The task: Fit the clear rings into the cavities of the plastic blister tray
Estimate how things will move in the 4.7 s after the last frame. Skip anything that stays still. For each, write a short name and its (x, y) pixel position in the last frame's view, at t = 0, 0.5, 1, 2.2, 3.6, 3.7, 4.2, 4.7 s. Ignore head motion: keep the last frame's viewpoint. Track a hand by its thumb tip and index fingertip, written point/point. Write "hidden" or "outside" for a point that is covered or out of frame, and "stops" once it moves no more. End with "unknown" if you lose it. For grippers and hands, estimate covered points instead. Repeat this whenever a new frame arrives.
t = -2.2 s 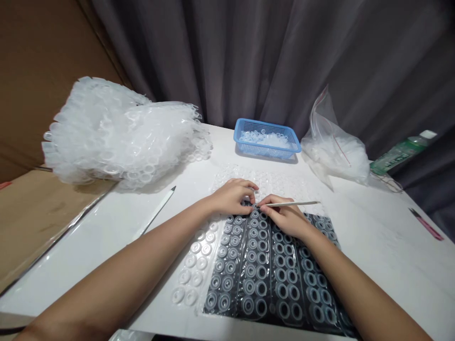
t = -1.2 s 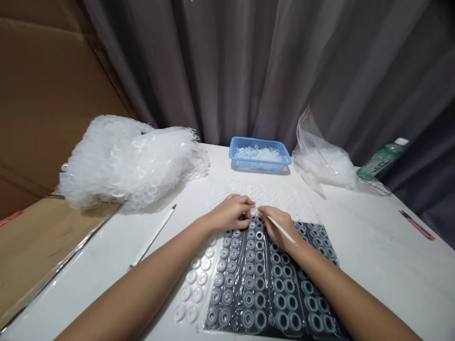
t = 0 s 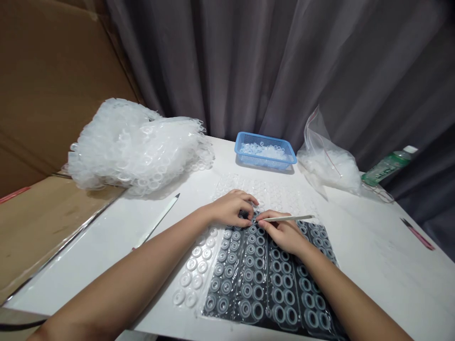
thin white tweezers: (286, 218) (278, 224) (308, 208) (295, 246) (294, 270) (312, 241) (290, 245) (291, 249)
left hand: (249, 224)/(250, 222) (248, 224)/(250, 222) (248, 221)/(250, 220) (255, 237)/(261, 211) (248, 247)/(263, 209) (248, 248)/(263, 209) (245, 258)/(258, 206) (247, 259)/(259, 207)
right hand: (260, 220)/(255, 222) (258, 223)/(253, 226) (285, 201)/(280, 202) (275, 223)/(266, 217) (273, 234)/(263, 228) (288, 220)/(280, 215) (261, 251)/(257, 252) (262, 253)/(256, 253)

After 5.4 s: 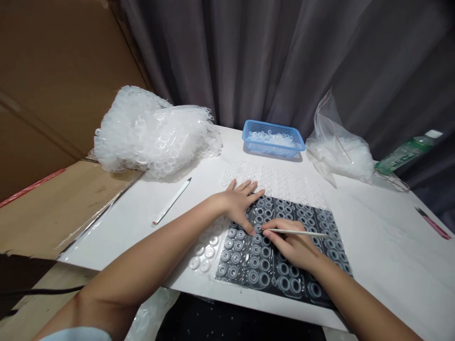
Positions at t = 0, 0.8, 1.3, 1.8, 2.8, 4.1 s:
thin white tweezers: (294, 232) (294, 238) (296, 265) (298, 239) (292, 264) (297, 288)
right hand: (266, 232)/(261, 234) (265, 234)/(260, 235) (273, 230)/(262, 221) (269, 241)/(264, 240) (264, 248)/(256, 250) (265, 251)/(260, 253)

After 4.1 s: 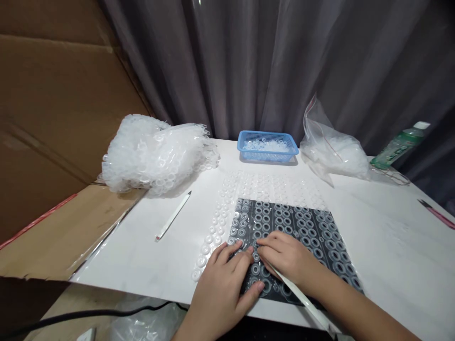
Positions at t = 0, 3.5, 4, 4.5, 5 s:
thin white tweezers: (297, 292) (367, 261) (305, 266) (308, 267) (307, 272)
left hand: (258, 282)/(257, 259) (260, 285)/(258, 269) (254, 280)/(257, 263) stops
right hand: (264, 257)/(260, 259) (309, 238)/(295, 227) (267, 261)/(261, 260) (272, 263)/(268, 267) (269, 264)/(265, 267)

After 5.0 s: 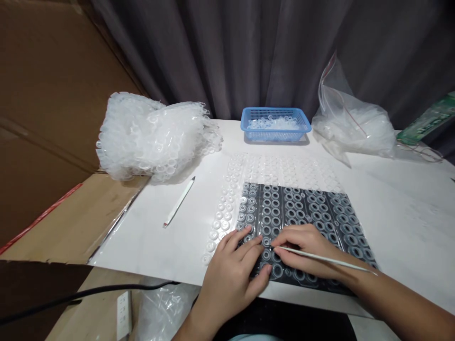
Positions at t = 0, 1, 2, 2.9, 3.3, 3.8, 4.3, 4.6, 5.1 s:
thin white tweezers: (320, 258) (329, 268) (326, 268) (326, 274) (324, 318) (335, 281) (328, 283) (333, 308) (326, 285)
left hand: (266, 263)/(269, 250) (267, 265)/(267, 254) (268, 267)/(269, 255) (270, 271)/(268, 259) (269, 271)/(269, 259) (266, 274)/(266, 272) (266, 275)/(268, 273) (267, 274)/(266, 277) (268, 276)/(266, 276)
right hand: (278, 250)/(273, 253) (283, 254)/(277, 255) (292, 238)/(281, 236) (279, 268)/(276, 270) (277, 271)/(277, 273) (284, 276)/(282, 277) (280, 282)/(276, 284) (280, 283)/(278, 289) (280, 279)/(279, 285)

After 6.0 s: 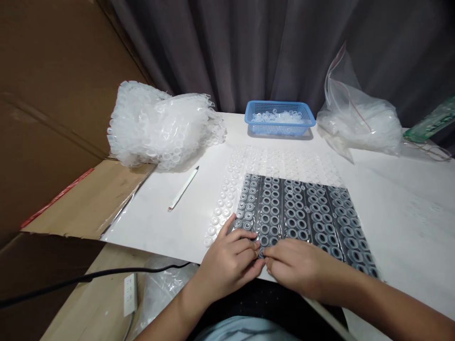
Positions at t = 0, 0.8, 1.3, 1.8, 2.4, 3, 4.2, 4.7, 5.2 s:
thin white tweezers: (317, 307) (304, 269) (296, 268) (295, 271) (292, 287) (300, 276) (292, 297) (311, 246) (291, 233)
left hand: (263, 258)/(263, 258) (235, 272)/(244, 263) (240, 272)/(243, 263) (240, 273)/(243, 264) (239, 271)/(242, 264) (239, 274)/(242, 264) (242, 268)/(244, 251) (242, 267)/(243, 251) (243, 248)/(244, 234)
right hand: (274, 269)/(272, 275) (258, 262)/(253, 261) (252, 263)/(248, 264) (253, 265)/(247, 266) (250, 262)/(246, 266) (264, 240)/(255, 242) (254, 255)/(249, 257) (262, 229)/(262, 232) (255, 233)/(253, 235)

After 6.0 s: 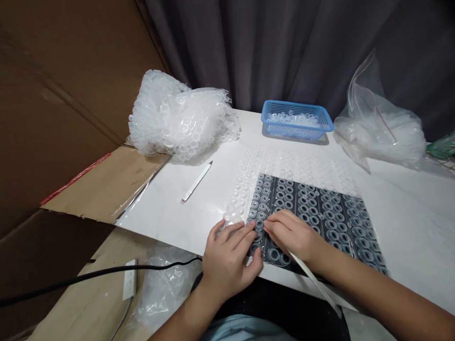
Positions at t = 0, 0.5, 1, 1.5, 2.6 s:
thin white tweezers: (306, 268) (310, 229) (307, 226) (304, 253) (299, 245)
left hand: (257, 246)/(260, 236) (258, 247)/(260, 229) (257, 247)/(262, 226) (257, 247)/(262, 228) (260, 238)/(260, 223)
right hand: (270, 229)/(265, 230) (269, 222)/(269, 224) (269, 220)/(268, 224) (270, 223)/(265, 225) (275, 206)/(268, 209)

